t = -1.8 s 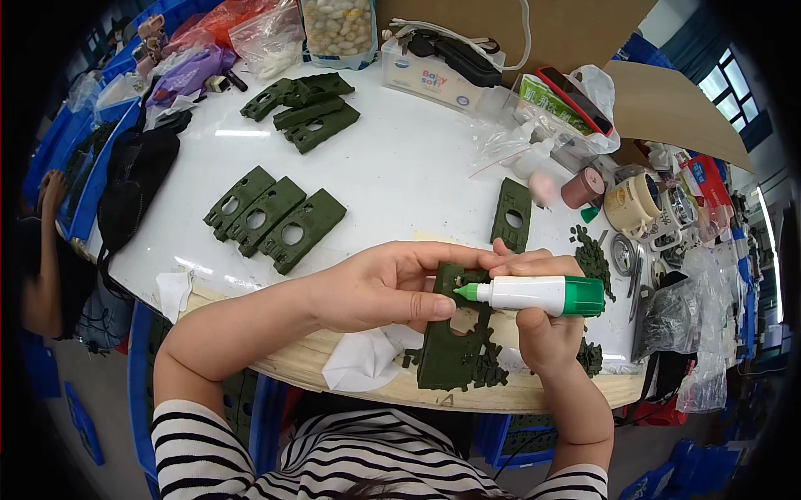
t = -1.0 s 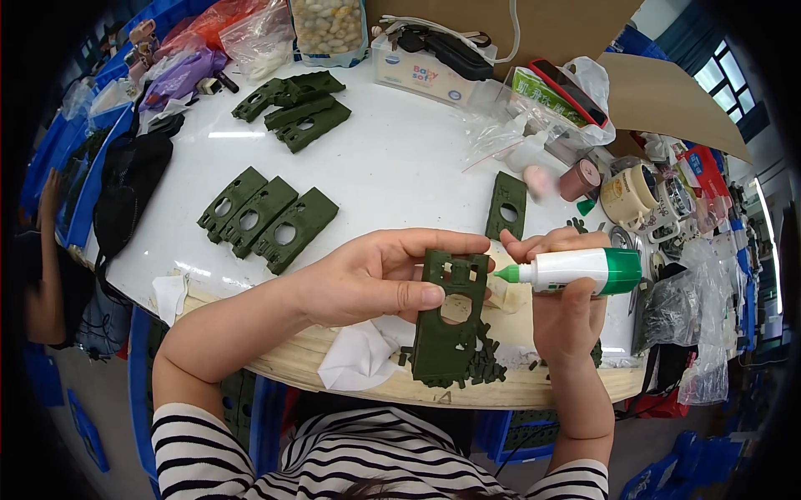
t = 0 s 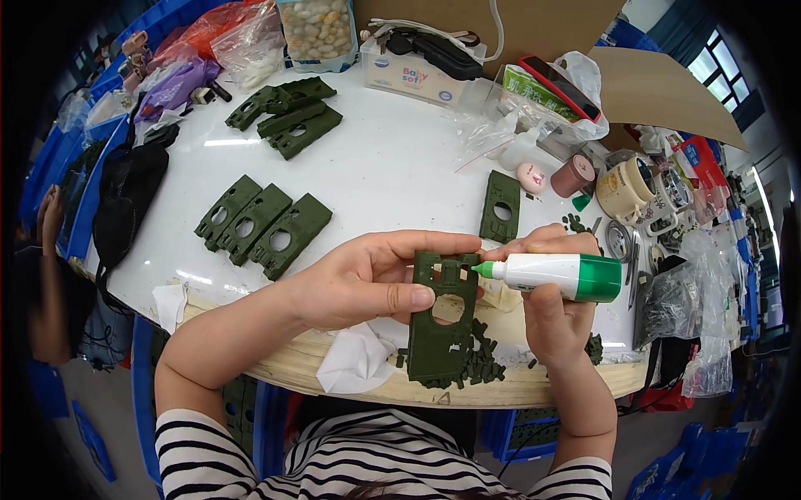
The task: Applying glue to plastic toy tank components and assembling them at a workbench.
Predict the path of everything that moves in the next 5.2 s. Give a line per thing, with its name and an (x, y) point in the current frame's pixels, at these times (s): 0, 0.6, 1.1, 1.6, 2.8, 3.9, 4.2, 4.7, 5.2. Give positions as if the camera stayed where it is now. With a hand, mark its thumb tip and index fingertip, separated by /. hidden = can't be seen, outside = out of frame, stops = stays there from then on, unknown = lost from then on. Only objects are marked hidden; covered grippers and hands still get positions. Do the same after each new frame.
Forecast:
white and green glue bottle: (553, 275) (552, 276) (559, 271) (551, 278) (606, 248) (598, 251) (606, 252) (601, 243) (607, 253)
green plastic tank hull: (443, 317) (443, 317) (443, 316) (442, 316) (374, 292) (317, 253) (313, 246) stops
green plastic tank hull: (302, 91) (302, 91) (302, 91) (302, 91) (302, 91) (302, 91) (302, 91) (306, 90) (393, 122)
right hand: (532, 288)/(518, 252) (533, 292)/(520, 250) (548, 289)/(533, 245) (537, 295)/(528, 251) (638, 257)/(594, 228) (628, 263)/(584, 224) (638, 266)/(592, 223) (629, 255)/(590, 216) (635, 268)/(588, 225)

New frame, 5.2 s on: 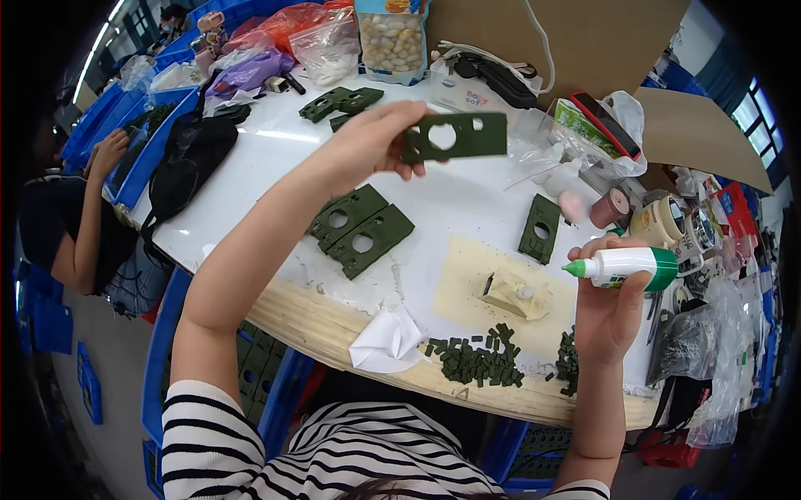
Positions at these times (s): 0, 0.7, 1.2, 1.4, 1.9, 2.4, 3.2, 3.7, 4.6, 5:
white and green glue bottle: (626, 267) (592, 279) (602, 265) (595, 270) (592, 273) (591, 274) (591, 274) (593, 275) (600, 272) (602, 275)
green plastic tank hull: (456, 136) (490, 241) (491, 269) (489, 267) (489, 269) (489, 270) (488, 270) (489, 269) (488, 268) (487, 250)
left hand: (417, 103)/(436, 122) (465, 290)/(473, 209) (465, 306)/(481, 230) (460, 309)/(477, 230) (460, 307)/(478, 231) (459, 307)/(477, 232) (458, 307)/(477, 232) (459, 309)/(476, 228) (460, 306)/(477, 229) (463, 286)/(462, 192)
right hand: (649, 281)/(612, 243) (599, 297)/(571, 253) (596, 274)/(588, 241) (580, 277)/(583, 244) (570, 284)/(580, 244) (570, 285)/(575, 249) (571, 284)/(575, 247) (577, 288)/(577, 249) (592, 283)/(580, 247) (608, 292)/(583, 251)

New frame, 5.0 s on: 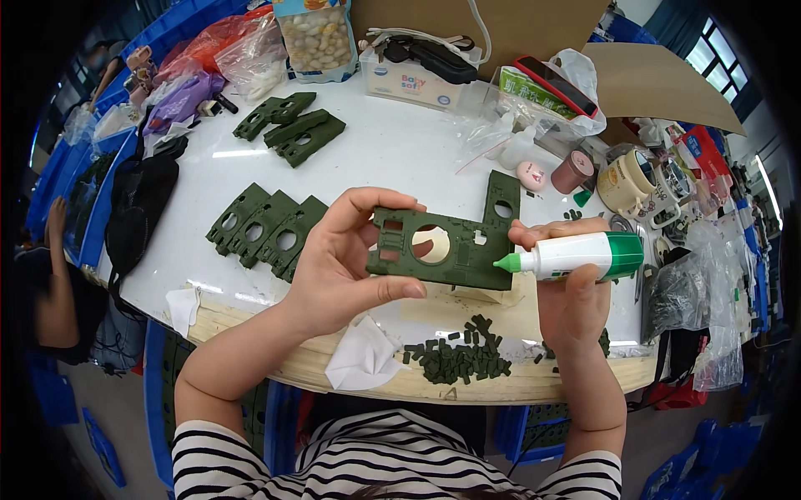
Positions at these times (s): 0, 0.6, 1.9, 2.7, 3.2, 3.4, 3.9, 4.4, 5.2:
white and green glue bottle: (576, 256) (539, 286) (504, 293) (500, 295) (502, 292) (502, 292) (505, 290) (498, 298) (540, 279)
green plastic tank hull: (443, 249) (452, 320) (446, 338) stops
left hand: (423, 294)/(405, 190) (436, 307)/(464, 244) (436, 327)/(473, 270) (434, 326)/(472, 269) (435, 324)/(471, 268) (430, 331)/(469, 275) (430, 331)/(469, 274) (429, 332)/(467, 276) (431, 337)/(470, 270)
right hand: (586, 277)/(551, 231) (530, 320)/(517, 252) (483, 329)/(483, 267) (482, 332)/(483, 268) (485, 327)/(485, 263) (484, 326)/(484, 265) (500, 325)/(489, 261) (487, 336)/(488, 271) (551, 300)/(521, 252)

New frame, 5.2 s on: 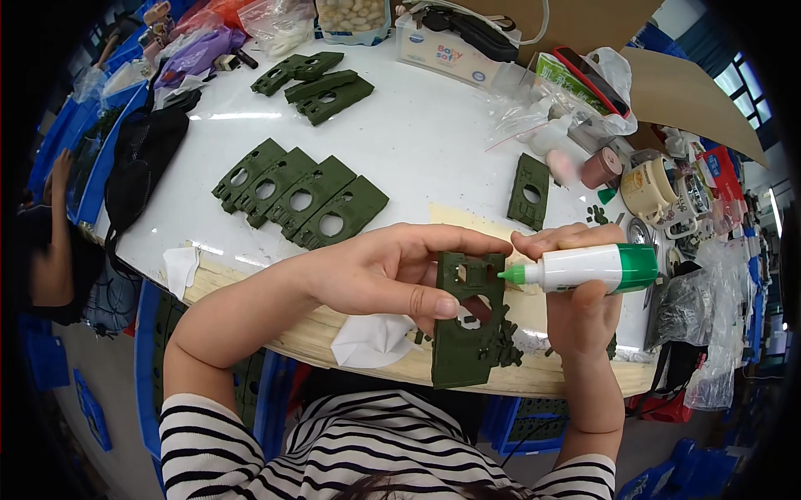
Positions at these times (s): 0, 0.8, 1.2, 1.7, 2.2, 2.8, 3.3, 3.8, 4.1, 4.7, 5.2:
white and green glue bottle: (588, 269) (579, 265) (580, 264) (581, 266) (580, 268) (690, 261) (556, 274) (555, 294) stops
green plastic tank hull: (467, 319) (465, 320) (465, 320) (464, 318) (465, 318) (463, 296) (417, 144) (353, 69) (362, 71) (369, 86) (378, 105)
left hand: (458, 318)/(500, 251) (454, 314)/(492, 250) (451, 311)/(492, 247) (450, 304)/(497, 241) (458, 314)/(498, 246) (452, 290)/(482, 210) (370, 123)/(399, 104) (301, 63)/(326, 62) (318, 59)/(341, 59) (319, 71)/(364, 72) (375, 108)/(373, 79)
right hand: (591, 293)/(559, 239) (565, 279)/(553, 238) (568, 281)/(556, 239) (576, 285)/(557, 241) (569, 285)/(557, 242) (700, 303)/(672, 227) (572, 282)/(568, 248) outside unknown

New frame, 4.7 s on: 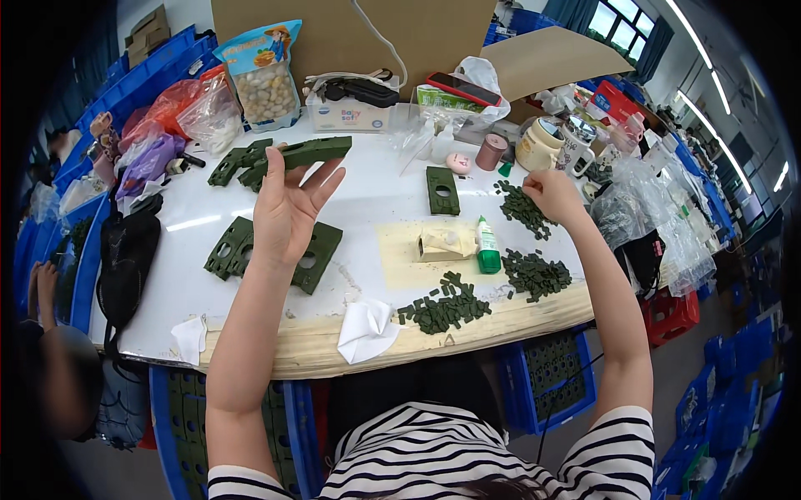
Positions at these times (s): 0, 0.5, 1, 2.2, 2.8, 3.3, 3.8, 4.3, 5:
green plastic tank hull: (304, 154) (313, 165) (347, 180) (357, 205) (370, 217) (377, 232) (381, 234) stops
small green plastic hatch piece: hidden hidden hidden (412, 218) (427, 200) (421, 208) (418, 211) (413, 215) (409, 218)
left hand: (271, 151)/(297, 145) (313, 167)/(303, 149) (353, 194)/(334, 157) (373, 222)/(350, 183) (390, 248)/(363, 192) (396, 258)/(375, 203) (399, 261)/(382, 205) (401, 265)/(385, 208) (401, 266)/(386, 211)
right hand: (527, 192)/(529, 190) (509, 188)/(509, 187) (521, 187)/(519, 186) (418, 224)/(411, 211) (435, 201)/(426, 190) (427, 210)/(421, 203) (421, 218)/(420, 212) (418, 222)/(418, 216) (416, 221)/(420, 219)

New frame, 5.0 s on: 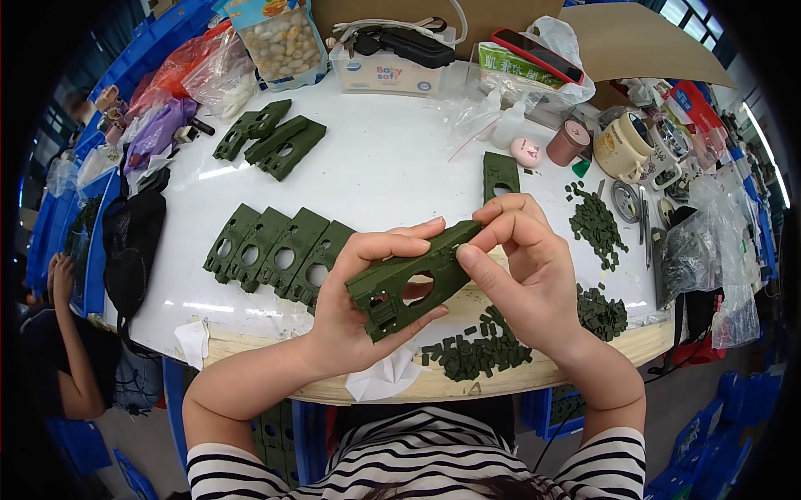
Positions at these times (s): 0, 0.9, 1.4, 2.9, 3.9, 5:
green plastic tank hull: (417, 280) (408, 245) (381, 200) (434, 270) (455, 297) (452, 295)
small green plastic hatch piece: (456, 250) (444, 225) (416, 193) hidden hidden hidden
small green plastic piece: hidden hidden (419, 357) (500, 226) (457, 282) (448, 284)
left hand: (435, 315)/(423, 244) (423, 286)/(406, 193) (382, 229)/(379, 152) (424, 300)/(443, 219) (447, 333)/(462, 257) (452, 338)/(462, 254)
right hand: (465, 259)/(471, 253) (517, 228)/(528, 222) (433, 355)/(435, 342) (508, 234)/(493, 211) (472, 292)/(473, 278) (460, 293)/(465, 281)

